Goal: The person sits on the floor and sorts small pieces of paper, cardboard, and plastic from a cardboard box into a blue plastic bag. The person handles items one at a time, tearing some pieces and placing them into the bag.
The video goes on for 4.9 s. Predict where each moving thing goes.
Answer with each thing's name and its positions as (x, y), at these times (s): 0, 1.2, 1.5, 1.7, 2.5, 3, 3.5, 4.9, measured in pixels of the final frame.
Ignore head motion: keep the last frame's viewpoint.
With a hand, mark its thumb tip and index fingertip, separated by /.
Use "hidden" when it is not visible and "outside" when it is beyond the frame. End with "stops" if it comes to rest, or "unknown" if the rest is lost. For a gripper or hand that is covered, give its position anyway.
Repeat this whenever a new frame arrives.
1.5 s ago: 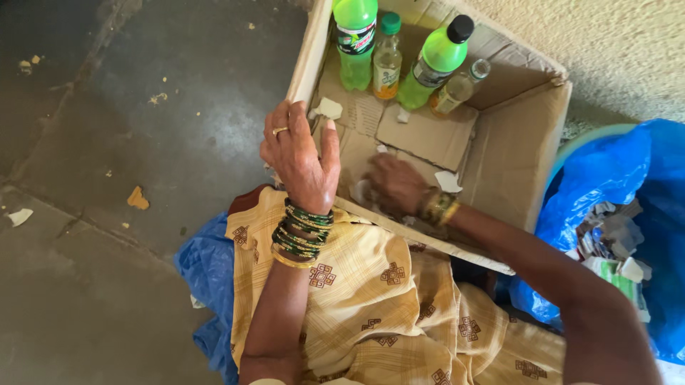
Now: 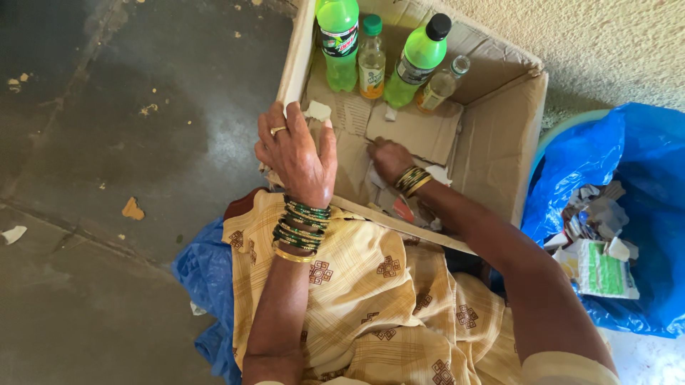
orange and white carton scrap: (402, 209) (409, 209) (412, 210) (412, 210) (450, 149) (501, 203) (505, 197) (607, 191)
bunch of brown cardboard scraps: hidden hidden hidden hidden (449, 194) (503, 260) (484, 235) (498, 255)
tan cardboard scrap: hidden hidden hidden hidden (434, 184) (534, 249) (488, 213) (515, 228)
left hand: (330, 123)/(294, 100) (332, 128)/(296, 105) (332, 128)/(296, 106) (333, 127)/(297, 106) (334, 131)/(307, 114) (509, 254)/(515, 227) (486, 211)/(493, 195) (489, 215)/(510, 217)
right hand: (378, 158)/(375, 152) (406, 225)/(419, 218) (416, 227)/(426, 216) (416, 226)/(427, 216) (450, 178)/(450, 177) (508, 231)/(502, 222) (545, 250)/(535, 218) (548, 228)/(591, 212)

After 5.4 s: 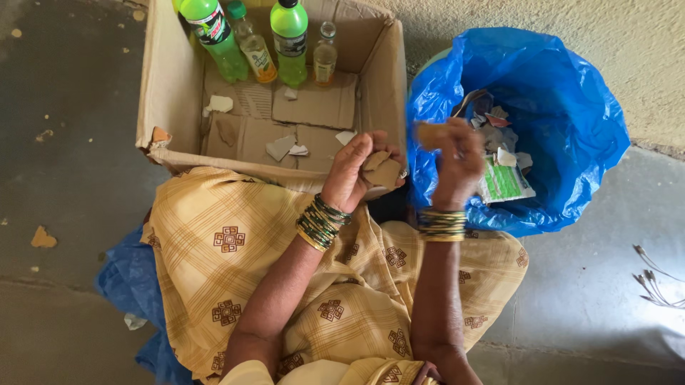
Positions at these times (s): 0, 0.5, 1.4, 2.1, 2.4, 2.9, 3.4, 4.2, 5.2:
bunch of brown cardboard scraps: (382, 170) (383, 160) (374, 151) hidden hidden hidden hidden hidden hidden
tan cardboard scrap: (431, 135) (509, 161) hidden hidden hidden hidden hidden hidden hidden
left hand: (364, 140)/(382, 140) (380, 160)/(382, 132) (353, 135)/(379, 133) (332, 137)/(362, 128) (299, 132)/(304, 118) (334, 167)/(366, 141) (360, 158)/(368, 145) (380, 96)/(381, 96) (348, 163)/(361, 147)
right hand: (442, 137)/(446, 130) (417, 177)/(435, 153) (495, 159)/(532, 149) (432, 149)/(439, 147) (503, 170)/(512, 157) (485, 169)/(491, 159) (483, 166)/(490, 158) (481, 170)/(485, 162) (475, 169)/(479, 162)

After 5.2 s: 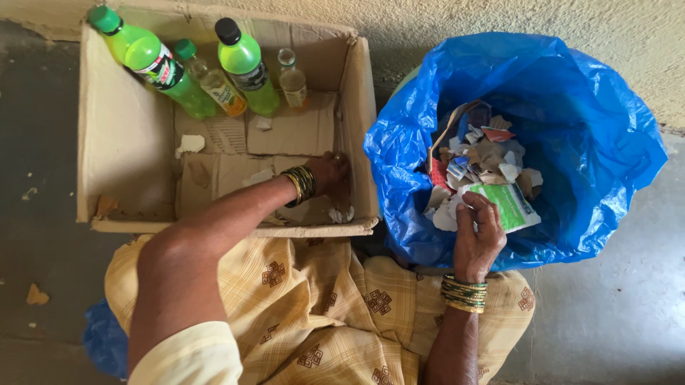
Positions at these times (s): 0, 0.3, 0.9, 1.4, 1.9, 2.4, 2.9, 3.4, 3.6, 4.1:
white paper scrap: hidden hidden hidden hidden hidden hidden (361, 135) (452, 297) stops
left hand: (333, 189)/(346, 170) (343, 182)/(350, 175) (347, 189)/(346, 169) (336, 188)/(342, 172) (342, 188)/(342, 182) (344, 183)/(338, 180) (361, 117)/(350, 116) (437, 194)/(437, 156) (390, 206)/(391, 170) (406, 275)/(411, 261)
right hand: (460, 207)/(465, 198) (460, 205)/(465, 196) (458, 205)/(463, 196) (457, 204)/(461, 196) (459, 205)/(462, 197) (459, 207)/(463, 197) (453, 205)/(458, 197) (495, 218)/(500, 216) (595, 245)/(602, 239) (427, 260)/(474, 242)

